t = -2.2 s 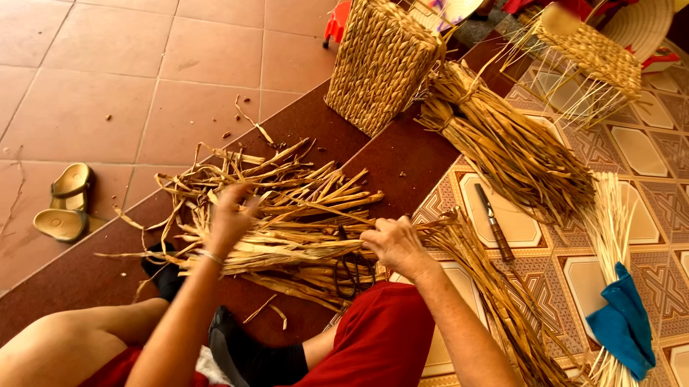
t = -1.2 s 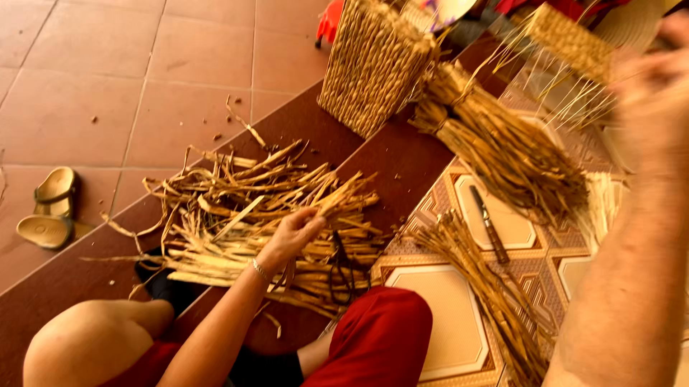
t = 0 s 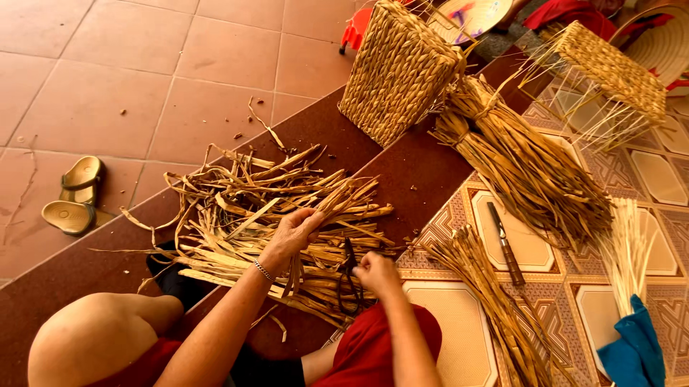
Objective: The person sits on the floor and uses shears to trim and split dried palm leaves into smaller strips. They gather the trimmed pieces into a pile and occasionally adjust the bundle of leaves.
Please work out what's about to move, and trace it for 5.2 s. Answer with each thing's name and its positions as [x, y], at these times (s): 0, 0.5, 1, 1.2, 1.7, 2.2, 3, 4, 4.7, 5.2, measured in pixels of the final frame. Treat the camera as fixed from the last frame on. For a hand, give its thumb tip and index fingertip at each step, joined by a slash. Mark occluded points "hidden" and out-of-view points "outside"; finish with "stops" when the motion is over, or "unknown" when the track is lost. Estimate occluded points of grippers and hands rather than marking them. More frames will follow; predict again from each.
black metal shears: [350, 275] [356, 271] [495, 260] outside [452, 267] [387, 261] [391, 252] [373, 271] [374, 271] [424, 276]
small bunch of thin dried leaf strips: [314, 218] [312, 215] [312, 213] [318, 212] [327, 210] [325, 230] [328, 234] [330, 241] [328, 240] [310, 223]
left hand: [321, 216]/[326, 221] [319, 218]/[324, 218] [321, 218]/[323, 220] [328, 218]/[331, 219] [337, 218]/[338, 216] [337, 236]/[339, 236] [341, 245]/[341, 247] [346, 246]/[349, 242] [343, 239]/[349, 243] [325, 227]/[329, 225]
right hand: [354, 270]/[362, 267] [352, 274]/[364, 266] [493, 249]/[481, 244] [672, 270]/[683, 261] [445, 250]/[431, 256] [370, 256]/[376, 235] [381, 248]/[381, 233] [364, 261]/[365, 246] [366, 261]/[360, 260] [446, 264]/[409, 250]

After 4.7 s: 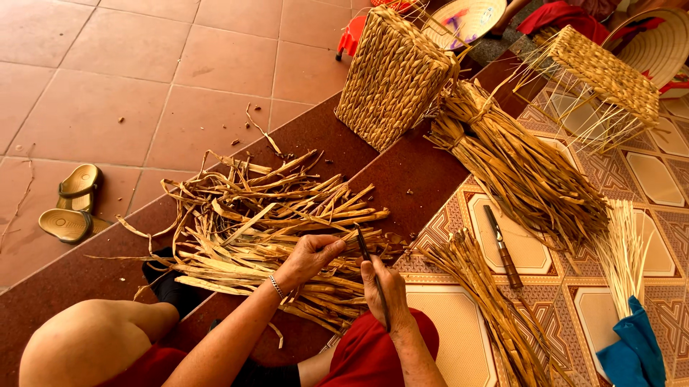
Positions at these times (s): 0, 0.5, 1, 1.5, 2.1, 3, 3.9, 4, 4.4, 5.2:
black metal shears: [372, 274] [423, 278] [372, 290] [377, 283] [381, 278] [349, 294] [320, 288] [317, 306] [323, 298] [334, 282]
small bunch of thin dried leaf strips: [327, 245] [309, 228] [310, 234] [309, 252] [293, 248] [271, 219] [314, 232] [342, 243] [395, 276] [526, 330]
left hand: [343, 243]/[348, 248] [324, 232]/[328, 229] [318, 243]/[324, 237] [317, 263]/[324, 255] [304, 255]/[311, 248] [272, 216]/[278, 213] [317, 239]/[324, 213] [343, 254]/[352, 231] [388, 299]/[401, 262] [366, 288]/[369, 278]
right hand: [365, 265]/[360, 265] [445, 267]/[407, 254] [389, 274]/[354, 266] [399, 263]/[359, 254] [387, 265]/[364, 265] [368, 274]/[332, 273] [317, 292]/[333, 269] [312, 297]/[324, 272] [396, 274]/[393, 261] [604, 384]/[594, 378]

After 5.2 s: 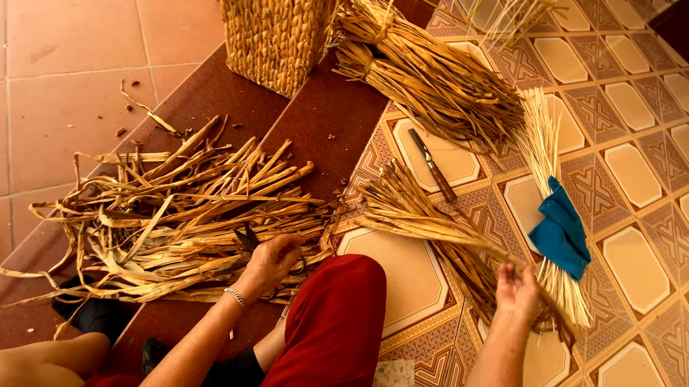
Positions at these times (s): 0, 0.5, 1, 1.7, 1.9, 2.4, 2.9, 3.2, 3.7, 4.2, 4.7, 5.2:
black metal shears: [264, 254] [264, 254] [264, 254] [264, 254] [264, 254] [251, 254] [251, 248] [267, 238] [309, 217] [314, 219] [327, 214] [302, 220]
small bunch of thin dried leaf strips: [463, 239] [449, 268] hidden hidden hidden hidden hidden hidden hidden hidden hidden hidden
handful of thick dried leaf stalks: hidden hidden hidden hidden hidden hidden [192, 211] [196, 201] [191, 275] [216, 201] [219, 194] [206, 211]
loose bundle of trimmed leaf strips: [458, 249] [458, 249] [458, 249] [449, 222] [430, 223] stops
left hand: [297, 251]/[299, 240] [298, 252]/[299, 242] [300, 254]/[301, 244] [254, 229]/[256, 221] [241, 217]/[240, 209] [202, 229]/[190, 213] [195, 222]/[193, 219] [199, 211]/[199, 214] [179, 281]/[178, 283] [234, 214]/[239, 201] [226, 197]/[232, 187] [237, 215]/[217, 212]
right hand: [530, 265]/[522, 263] [478, 285]/[466, 285] [399, 265]/[394, 265] [384, 211]/[385, 214] [334, 218]/[334, 214] [258, 273]/[260, 255] [267, 265]/[271, 252] [272, 241]/[277, 235] [324, 208]/[305, 203] [328, 203]/[306, 204] [340, 201]/[320, 200] [310, 202]/[293, 205]

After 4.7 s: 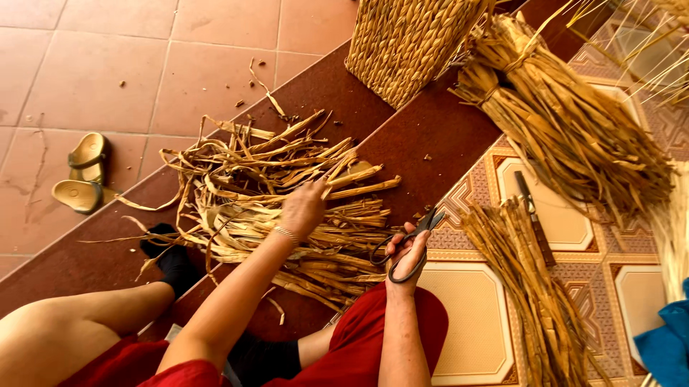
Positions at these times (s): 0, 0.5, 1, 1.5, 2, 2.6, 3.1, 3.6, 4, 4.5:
black metal shears: [411, 245] [387, 243] [360, 252] [360, 259] [359, 256] [390, 257] [397, 252] [381, 255] [378, 261] [367, 260]
handful of thick dried leaf stalks: [312, 191] [296, 204] [313, 221] [319, 231] [320, 232] [316, 194] [329, 185] [319, 225] [329, 226] [331, 221]
left hand: [318, 197]/[325, 188] [322, 215]/[304, 207] [338, 223]/[339, 223] [343, 227]/[342, 230] [341, 226]/[337, 231] [336, 192]/[337, 198] [359, 194]/[356, 191] [337, 229]/[332, 230] [338, 232]/[337, 237] [362, 223]/[363, 228]
right hand: [428, 236]/[406, 227] [398, 228]/[379, 224] [364, 239]/[348, 233] [362, 245]/[348, 240] [357, 248]/[351, 248] [420, 241]/[383, 236] [412, 236]/[386, 231] [380, 240]/[378, 228] [375, 246]/[375, 232] [364, 250]/[363, 233]

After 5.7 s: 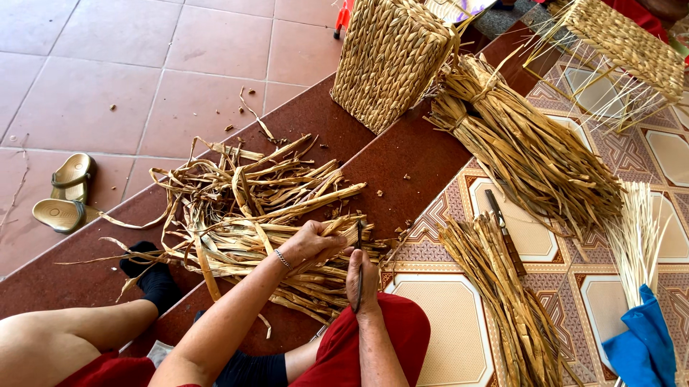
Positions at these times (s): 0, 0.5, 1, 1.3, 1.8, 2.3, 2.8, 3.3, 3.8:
black metal shears: [358, 264] [375, 261] [370, 264] [367, 262] [369, 261] [366, 262] [353, 263] stops
handful of thick dried leaf stalks: [318, 234] [302, 194] [320, 197] [324, 206] [320, 208] [316, 235] stops
left hand: [343, 242]/[343, 246] [326, 188]/[323, 180] [344, 196]/[346, 192] [352, 208]/[341, 207] [348, 210]/[339, 214] [341, 243]/[332, 239] [339, 231]/[337, 232] [343, 232]/[342, 225] [341, 229]/[339, 233]
right hand: [360, 253]/[348, 253] [400, 246]/[367, 245] [392, 248]/[361, 246] [386, 245]/[358, 246] [374, 243]/[358, 246] [371, 244]/[355, 246] [351, 251]/[341, 245] [346, 247]/[339, 244] [347, 250]/[342, 250]

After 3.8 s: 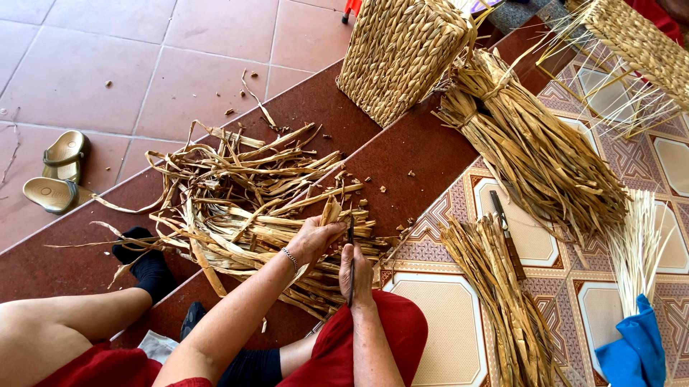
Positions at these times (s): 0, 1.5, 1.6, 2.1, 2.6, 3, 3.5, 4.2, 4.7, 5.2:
black metal shears: [351, 258] [367, 260] [368, 258] [374, 257] [365, 259] [369, 255] [368, 254] [348, 254] stops
handful of thick dried leaf stalks: [319, 226] [307, 206] [308, 203] [308, 243] [322, 243] [323, 243] [321, 242] [313, 219] [313, 224] [316, 228]
left hand: [345, 224]/[342, 228] [321, 205]/[322, 200] [325, 204]/[323, 199] [318, 256]/[310, 252] [342, 253]/[336, 247] [344, 250]/[340, 254] [341, 251]/[339, 250] [338, 219]/[336, 222] [337, 225]/[335, 229] [338, 230]/[337, 233]
right hand: [350, 246]/[345, 245] [389, 242]/[358, 241] [389, 242]/[360, 242] [365, 241]/[368, 235] [352, 246]/[353, 242] [351, 246]/[359, 235] [349, 246]/[358, 236] [351, 238]/[335, 237] [342, 243]/[335, 247] [343, 244]/[338, 249]

